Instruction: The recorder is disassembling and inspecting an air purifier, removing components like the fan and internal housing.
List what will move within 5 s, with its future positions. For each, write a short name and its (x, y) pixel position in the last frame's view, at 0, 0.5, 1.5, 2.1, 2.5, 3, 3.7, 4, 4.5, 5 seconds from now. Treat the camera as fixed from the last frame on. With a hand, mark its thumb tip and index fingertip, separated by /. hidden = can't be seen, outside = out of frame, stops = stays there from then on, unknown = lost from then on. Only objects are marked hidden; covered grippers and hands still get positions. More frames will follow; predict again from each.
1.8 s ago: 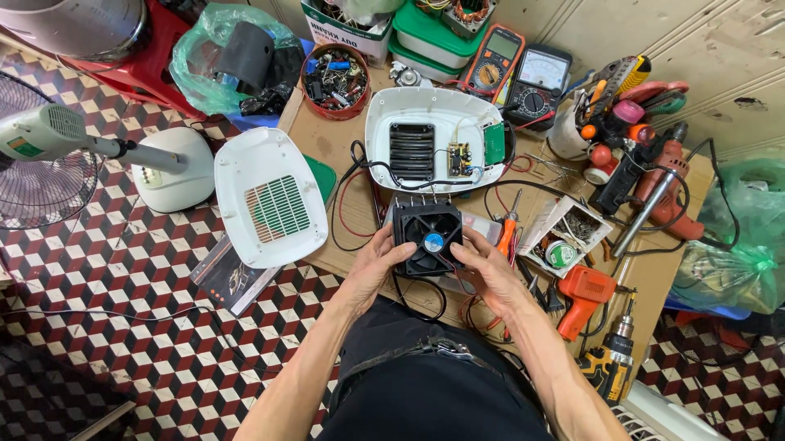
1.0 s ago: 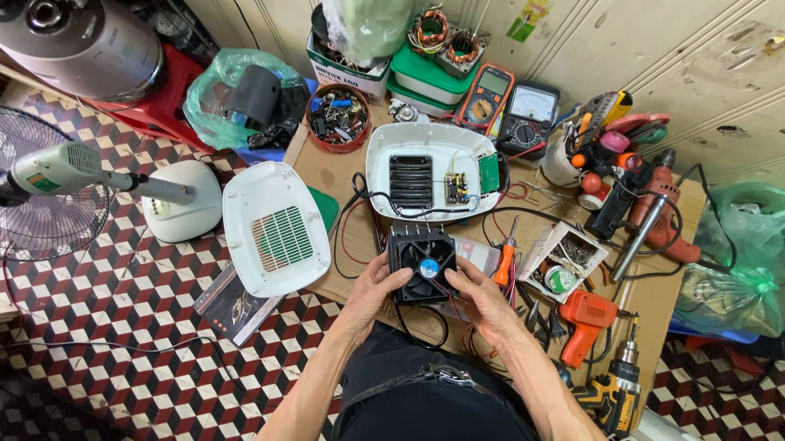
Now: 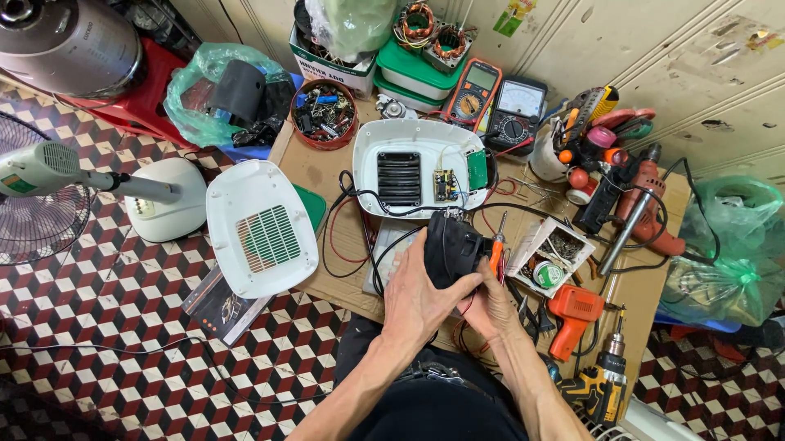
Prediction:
black fan assembly with blue hub sticker: (455, 251) (485, 263) (492, 262) (485, 258) (487, 222) (460, 167) (415, 159) (419, 161) (436, 161) (449, 175)
left hand: (475, 281)/(420, 229) (451, 260)/(464, 230) (472, 309)/(470, 274) (423, 289)/(426, 258) (406, 278)/(408, 255) (384, 224)/(387, 204) (377, 183)/(379, 176) (353, 186)/(359, 179) (381, 211)/(380, 206) (436, 203)/(430, 167)
right hand: (483, 264)/(466, 254) (501, 262)/(471, 253) (501, 271)/(469, 260) (505, 265)/(458, 248) (514, 225)/(467, 215) (490, 163)/(463, 169) (428, 150)/(433, 157) (434, 152)/(437, 159) (469, 156)/(444, 167) (486, 175)/(447, 185)

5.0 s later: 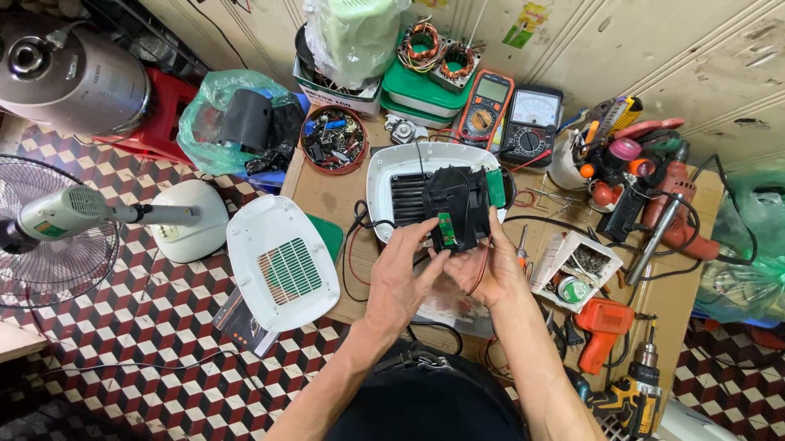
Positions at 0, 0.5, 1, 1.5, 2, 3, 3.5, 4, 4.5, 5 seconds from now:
black fan assembly with blue hub sticker: (457, 208) (453, 213) (453, 215) (452, 217) (458, 216) (459, 212) (455, 212) (450, 220) (452, 228) (452, 230)
left hand: (444, 255)/(434, 220) (441, 250)/(435, 214) (439, 250)/(433, 214) (439, 254)/(433, 219) (439, 252)/(433, 218) (421, 244)/(420, 233) (425, 242)/(422, 232) (429, 239)/(428, 229) (440, 247)/(431, 230) (441, 258)/(433, 219)
right hand: (496, 208)/(456, 217) (489, 211)/(451, 222) (487, 213)/(449, 226) (488, 214)/(447, 229) (491, 215)/(452, 221) (488, 221)/(478, 219) (489, 217)/(461, 217) (485, 217)/(444, 228) (484, 227)/(444, 236) (482, 228)/(441, 241)

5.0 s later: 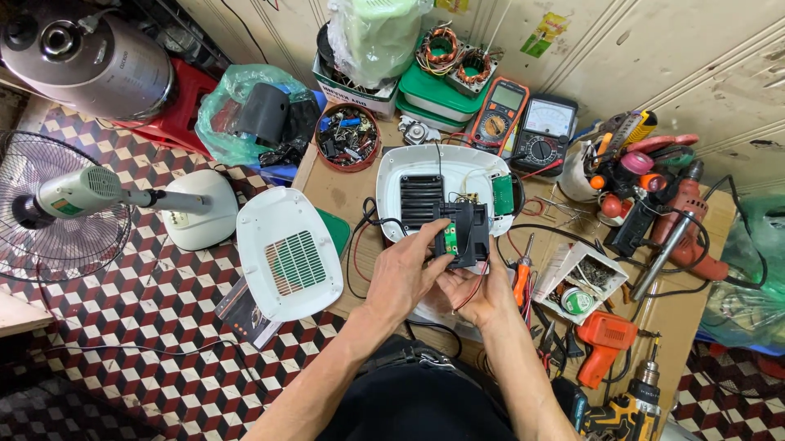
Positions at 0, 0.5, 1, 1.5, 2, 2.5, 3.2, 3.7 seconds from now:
left hand: (449, 260)/(443, 221) (447, 260)/(448, 224) (438, 266)/(424, 232) (434, 258)/(424, 249) (433, 257)/(424, 246) (421, 251)/(417, 246) (440, 273)/(423, 234) (442, 270)/(427, 237)
right hand: (492, 234)/(449, 245) (493, 237)/(451, 247) (493, 236)/(461, 236) (492, 234)/(474, 236) (488, 235)/(474, 242) (486, 236)/(471, 241) (486, 239)/(481, 242) (490, 241)/(486, 244)

